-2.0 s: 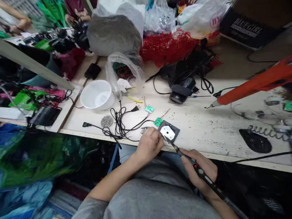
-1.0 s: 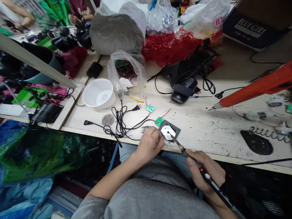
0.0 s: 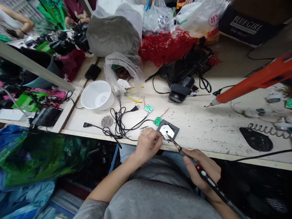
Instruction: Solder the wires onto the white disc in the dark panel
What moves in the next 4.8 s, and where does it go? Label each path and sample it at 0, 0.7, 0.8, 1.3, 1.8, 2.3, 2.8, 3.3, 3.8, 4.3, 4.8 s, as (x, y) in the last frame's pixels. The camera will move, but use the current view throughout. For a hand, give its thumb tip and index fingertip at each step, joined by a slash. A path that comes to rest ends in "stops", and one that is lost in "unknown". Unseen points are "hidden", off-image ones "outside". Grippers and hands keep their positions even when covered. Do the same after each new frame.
black soldering iron: (204, 174) (170, 148) (170, 146) (180, 149) (204, 173) (202, 172) (199, 171) (200, 171) (204, 171) stops
right hand: (185, 157)/(182, 151) (162, 136)/(158, 132) (163, 136)/(160, 132) (172, 134)/(170, 130) (185, 154)/(180, 148) (182, 154)/(178, 150) (180, 153)/(176, 150) (181, 153)/(176, 149) (185, 154)/(180, 148) stops

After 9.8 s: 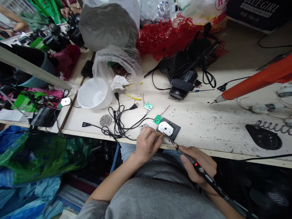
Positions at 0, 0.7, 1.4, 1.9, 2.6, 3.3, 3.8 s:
black soldering iron: (203, 172) (202, 171) (206, 171) (204, 171) (204, 169) (205, 171) (208, 173)

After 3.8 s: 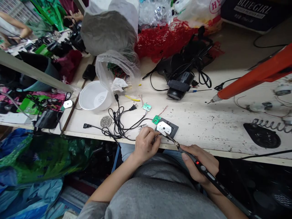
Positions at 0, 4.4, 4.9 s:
black power cord with green circuit board: (113, 125) (38, 105) (87, 49)
right hand: (185, 152)/(179, 147) (223, 144)/(230, 145) (178, 152)/(178, 152)

